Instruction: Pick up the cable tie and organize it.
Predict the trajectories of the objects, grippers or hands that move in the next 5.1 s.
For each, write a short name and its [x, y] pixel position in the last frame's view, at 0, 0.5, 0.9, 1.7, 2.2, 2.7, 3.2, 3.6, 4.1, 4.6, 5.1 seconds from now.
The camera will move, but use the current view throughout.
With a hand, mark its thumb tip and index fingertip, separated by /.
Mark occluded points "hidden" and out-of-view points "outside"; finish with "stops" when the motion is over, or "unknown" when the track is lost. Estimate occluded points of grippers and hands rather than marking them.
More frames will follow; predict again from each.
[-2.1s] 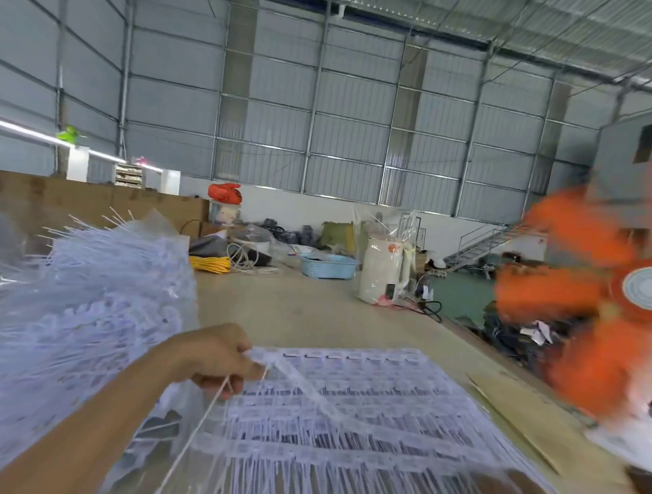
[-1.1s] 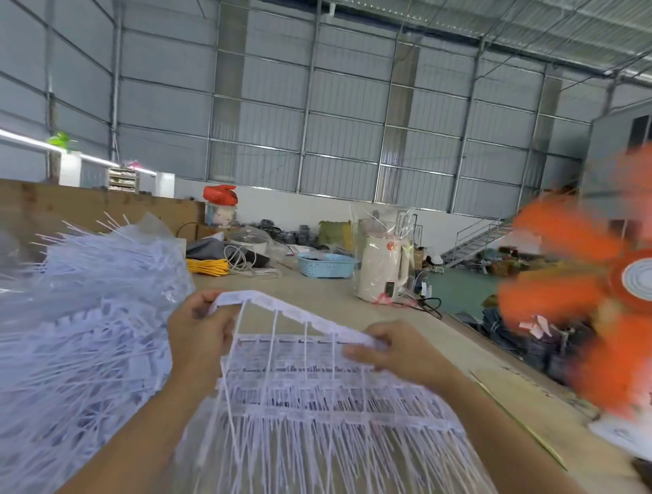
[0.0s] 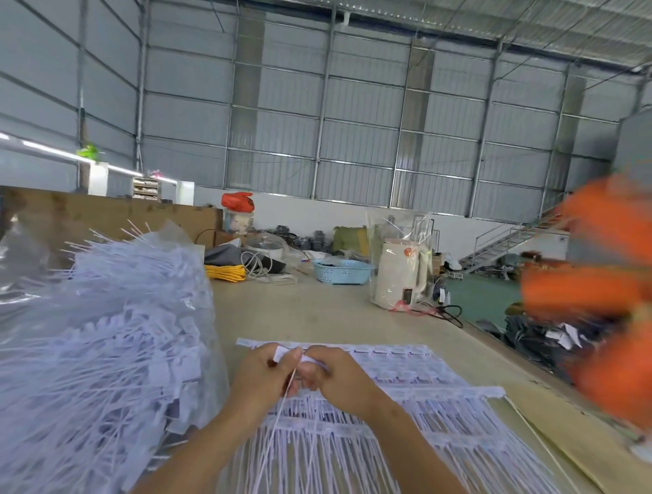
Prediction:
strip of white cable ties: [407, 393] [452, 364] [412, 401] [437, 368] [434, 393] [419, 412] [432, 415] [432, 403] [431, 396] [434, 400] [423, 417]
small bunch of white cable ties: hidden [246, 345] [297, 383] [288, 352] [262, 335] [294, 363] [298, 359] [296, 356] [214, 269] [118, 324] hidden
left hand: [297, 344]/[300, 374] [263, 335]/[257, 355] [307, 323]/[326, 357] [314, 344]/[312, 364] [277, 319]/[274, 334] [328, 351]/[321, 365] [323, 345]/[318, 365] [321, 348]/[312, 367] [256, 259]/[251, 273] [142, 323]/[126, 310] [343, 335]/[324, 363]
right hand: [297, 359]/[301, 376] [320, 323]/[320, 337] [305, 349]/[309, 334] [314, 366]/[320, 368] [327, 327]/[341, 346] [307, 371]/[313, 354] [321, 360]/[335, 391] [317, 360]/[322, 384] [354, 342]/[358, 363] [344, 347]/[351, 369] [328, 373]/[332, 345]

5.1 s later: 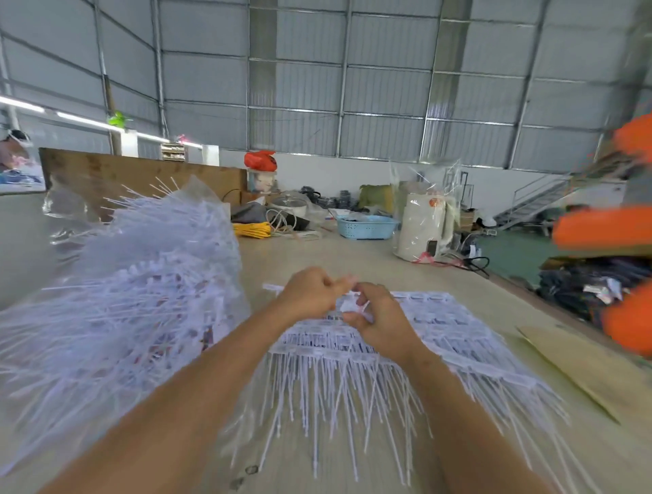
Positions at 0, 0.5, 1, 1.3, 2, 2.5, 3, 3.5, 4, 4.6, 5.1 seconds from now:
strip of white cable ties: [433, 351] [445, 354] [445, 340] [459, 325] [431, 347] [428, 342] [444, 328] [421, 323] [424, 331] [400, 335] [414, 330]
small bunch of white cable ties: hidden hidden hidden [323, 301] [337, 316] [323, 299] [316, 290] [184, 245] hidden hidden hidden
left hand: [356, 276]/[339, 303] [352, 292]/[342, 312] [348, 305]/[345, 322] [335, 287]/[341, 298] [344, 271]/[356, 304] [342, 287]/[342, 302] [333, 279]/[338, 290] [209, 251]/[194, 245] [237, 245]/[194, 221] [354, 294]/[354, 314] [345, 292]/[334, 307]
right hand: [343, 312]/[347, 288] [350, 313]/[366, 336] [357, 307]/[361, 319] [367, 264]/[374, 281] [353, 298]/[341, 285] [344, 304]/[352, 318] [356, 283]/[365, 303] [354, 289]/[370, 308] [350, 291]/[355, 306] [350, 318]/[365, 326] [356, 303]/[352, 304]

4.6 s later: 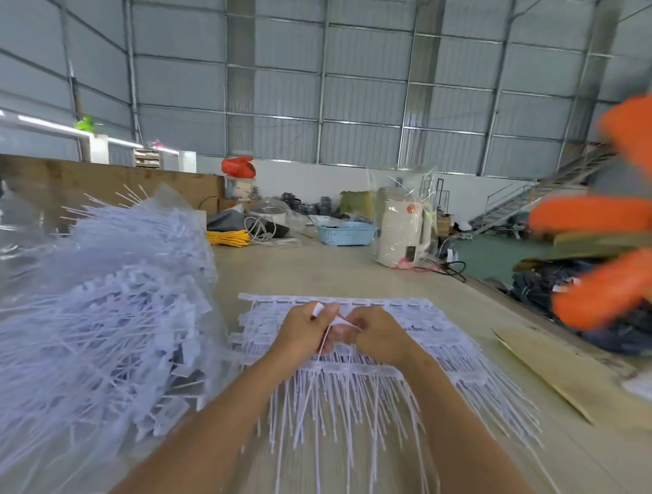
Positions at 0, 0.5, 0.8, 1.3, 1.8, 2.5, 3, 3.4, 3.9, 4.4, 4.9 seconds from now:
strip of white cable ties: [382, 344] [395, 338] [406, 305] [367, 336] [355, 327] [387, 299] [385, 293] [398, 293] [352, 322] [337, 324] [354, 309]
small bunch of white cable ties: hidden hidden [255, 303] [311, 314] [312, 313] [271, 252] [131, 273] hidden hidden hidden hidden
left hand: [335, 303]/[335, 324] [326, 301]/[315, 318] [277, 290]/[272, 309] [334, 300]/[334, 323] [330, 296]/[331, 319] [275, 228]/[286, 252] [150, 274]/[143, 268] [188, 242]/[135, 225] [335, 315]/[328, 333] [327, 306]/[320, 326] [298, 296]/[302, 315]
right hand: [331, 328]/[347, 336] [336, 313]/[333, 314] [360, 276]/[369, 298] [321, 323]/[325, 298] [329, 327]/[335, 336] [369, 289]/[380, 306] [366, 285]/[372, 302] [374, 279]/[378, 276] [339, 334]/[338, 309] [323, 326]/[339, 335] [336, 307]/[344, 322]

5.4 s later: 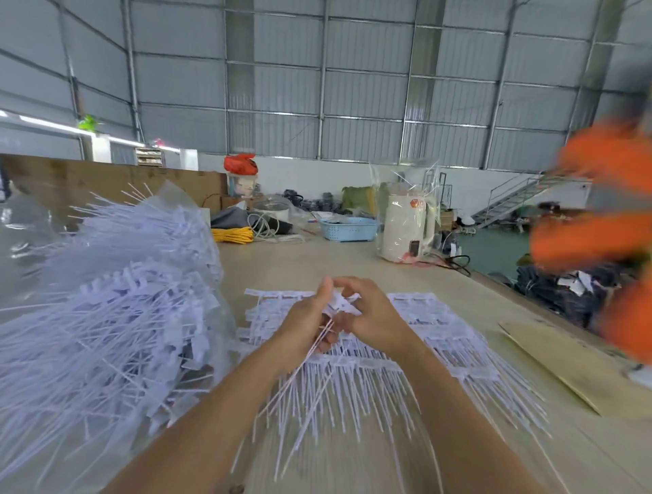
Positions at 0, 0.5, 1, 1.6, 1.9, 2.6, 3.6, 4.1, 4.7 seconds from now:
strip of white cable ties: [344, 306] [341, 309] [346, 302] [361, 288] [350, 293] [388, 275] hidden hidden hidden
strip of white cable ties: [338, 295] [338, 295] [338, 295] [338, 295] [338, 295] [338, 295] [338, 295] [343, 301] [374, 233]
small bunch of white cable ties: [321, 331] [313, 300] [318, 294] [300, 294] [316, 318] [364, 313] [194, 251] hidden hidden
left hand: [333, 279]/[340, 316] [329, 289]/[330, 311] [335, 285]/[330, 301] [303, 286]/[307, 302] [312, 272]/[328, 297] [363, 296]/[361, 303] [208, 264]/[220, 256] [257, 296]/[245, 289] [277, 198]/[269, 192]
right hand: [338, 319]/[329, 283] [329, 307]/[338, 330] [337, 299]/[356, 316] [328, 283]/[350, 309] [334, 285]/[333, 301] [371, 267]/[369, 259] [345, 324]/[347, 315] [357, 337]/[359, 336] [383, 287]/[409, 236]

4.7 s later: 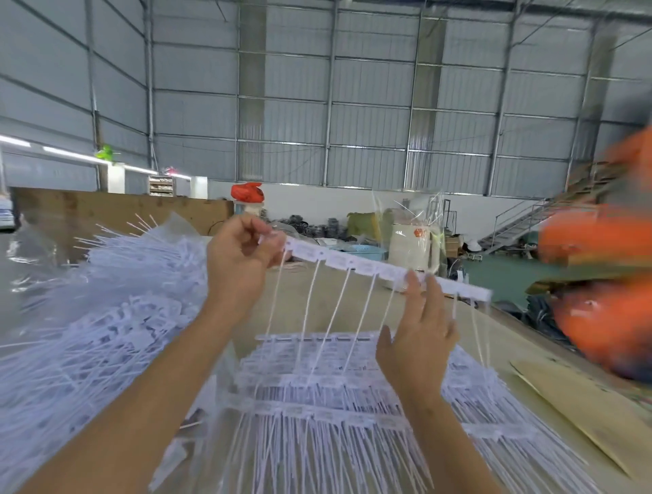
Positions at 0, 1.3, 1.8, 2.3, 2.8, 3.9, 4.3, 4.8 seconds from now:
strip of white cable ties: [375, 270] [384, 351] [393, 329] [358, 328] [393, 333] [436, 315] [445, 313] [422, 312]
small bunch of white cable ties: hidden hidden [294, 330] [291, 310] [285, 318] [141, 304] hidden hidden
left hand: [277, 236]/[268, 231] [298, 321]/[284, 342] [287, 297]/[310, 324] [304, 302]/[315, 303] [304, 304]/[306, 326] [145, 309]/[149, 299] [154, 298]/[147, 294] [339, 288]/[349, 298]
right hand: [385, 325]/[411, 273] [289, 339]/[298, 346] [304, 311]/[306, 311] [315, 318]/[314, 316] [309, 325]/[325, 342] [341, 307]/[349, 324] [331, 305]/[338, 314] [343, 310]/[358, 288]

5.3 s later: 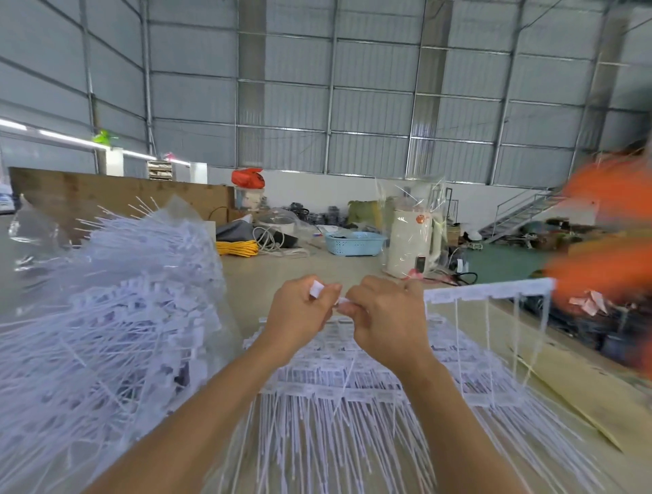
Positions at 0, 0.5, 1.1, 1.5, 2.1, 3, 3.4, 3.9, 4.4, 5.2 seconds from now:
strip of white cable ties: [443, 295] [433, 286] [409, 291] [457, 272] [459, 288] [497, 252] [492, 159] [477, 130] [377, 262] [348, 215]
small bunch of white cable ties: [317, 290] [314, 301] [317, 286] [321, 296] [134, 253] hidden hidden hidden hidden hidden
left hand: [339, 282]/[332, 305] [328, 260]/[342, 277] [339, 278]/[343, 286] [343, 286]/[338, 308] [165, 251]/[148, 263] [363, 402]/[356, 344] [336, 354]/[334, 325] [362, 421]/[369, 375] [363, 420]/[371, 378] [373, 411]/[371, 371]
right hand: [342, 306]/[353, 316] [325, 292]/[328, 282] [341, 290]/[345, 278] [361, 289]/[371, 299] [371, 274]/[383, 280] [373, 245]/[388, 258] [325, 132]/[362, 155] outside [306, 231]/[328, 227] [254, 191]/[290, 192]

